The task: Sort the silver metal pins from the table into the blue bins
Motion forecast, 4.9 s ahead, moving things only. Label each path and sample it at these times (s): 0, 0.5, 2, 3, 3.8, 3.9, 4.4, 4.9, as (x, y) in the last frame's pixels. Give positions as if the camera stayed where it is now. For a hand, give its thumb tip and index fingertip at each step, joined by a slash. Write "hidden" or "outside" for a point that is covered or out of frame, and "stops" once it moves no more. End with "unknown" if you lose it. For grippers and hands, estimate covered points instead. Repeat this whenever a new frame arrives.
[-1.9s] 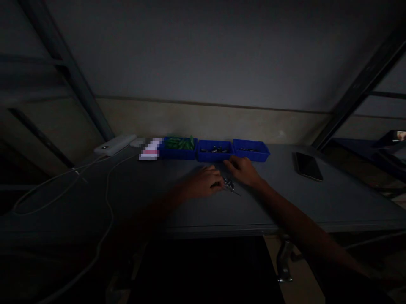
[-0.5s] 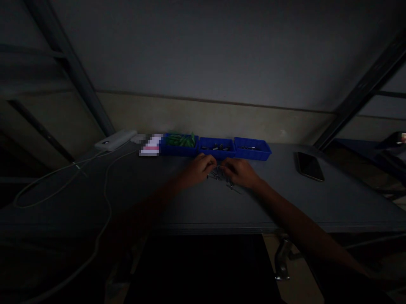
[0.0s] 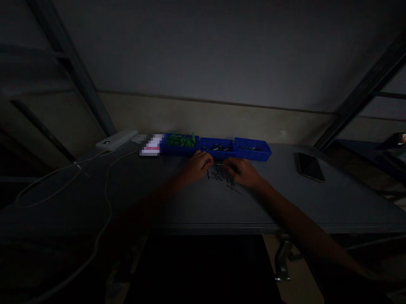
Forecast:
silver metal pin: (218, 163) (218, 164) (218, 162) (239, 152) hidden hidden hidden hidden
right hand: (226, 167)/(222, 167) (223, 169)/(222, 168) (223, 165)/(223, 167) (238, 154)/(239, 153) (224, 169)/(223, 170) (224, 168)/(223, 169) stops

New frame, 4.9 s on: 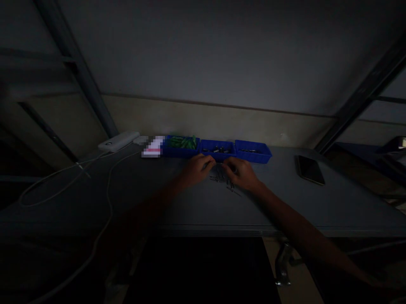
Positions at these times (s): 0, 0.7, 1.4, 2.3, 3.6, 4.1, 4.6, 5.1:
silver metal pin: (219, 164) (249, 151) hidden hidden hidden hidden hidden hidden
silver metal pin: hidden hidden hidden (217, 164) (216, 163) (217, 162) (217, 160) (266, 149)
left hand: (214, 163)/(215, 167) (212, 176)/(213, 177) (212, 172)/(212, 174) (213, 164)/(213, 165) (207, 166)/(214, 159) (213, 160)/(214, 162) (213, 162)/(215, 159) (215, 180)/(216, 178)
right hand: (223, 167)/(222, 168) (247, 151)/(248, 152) (286, 155)/(298, 156) (220, 167)/(221, 168) (221, 165)/(221, 167) (221, 166)/(219, 163) (223, 163)/(221, 165) (265, 147)/(266, 148)

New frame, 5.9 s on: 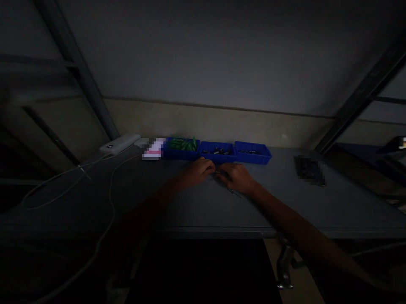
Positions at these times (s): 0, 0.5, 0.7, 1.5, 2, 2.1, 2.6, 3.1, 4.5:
silver metal pin: (216, 171) (218, 166) (217, 167) (219, 164) (262, 151) (260, 151) hidden hidden hidden
left hand: (213, 170)/(213, 173) (214, 167)/(214, 169) (214, 166)/(214, 170) (214, 167)/(214, 166) (215, 180)/(215, 181) (214, 179)/(215, 180) (213, 168)/(214, 172) stops
right hand: (218, 176)/(217, 172) (222, 168)/(221, 169) (222, 169)/(221, 169) (224, 165)/(223, 166) (261, 148)/(263, 151) (259, 149)/(263, 152) (217, 174)/(218, 170) (222, 168)/(221, 168) (222, 174)/(221, 170)

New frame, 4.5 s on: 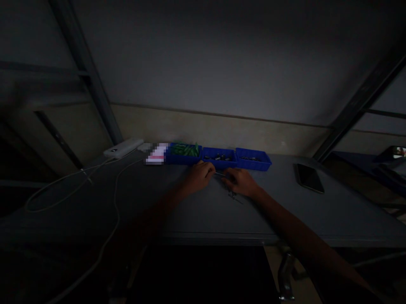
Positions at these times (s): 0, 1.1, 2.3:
silver metal pin: (219, 174) (255, 157) hidden
left hand: (213, 172)/(214, 174) (222, 181)/(226, 180) (215, 168)/(217, 170)
right hand: (223, 180)/(222, 176) (253, 155)/(253, 158) (223, 175)/(221, 175)

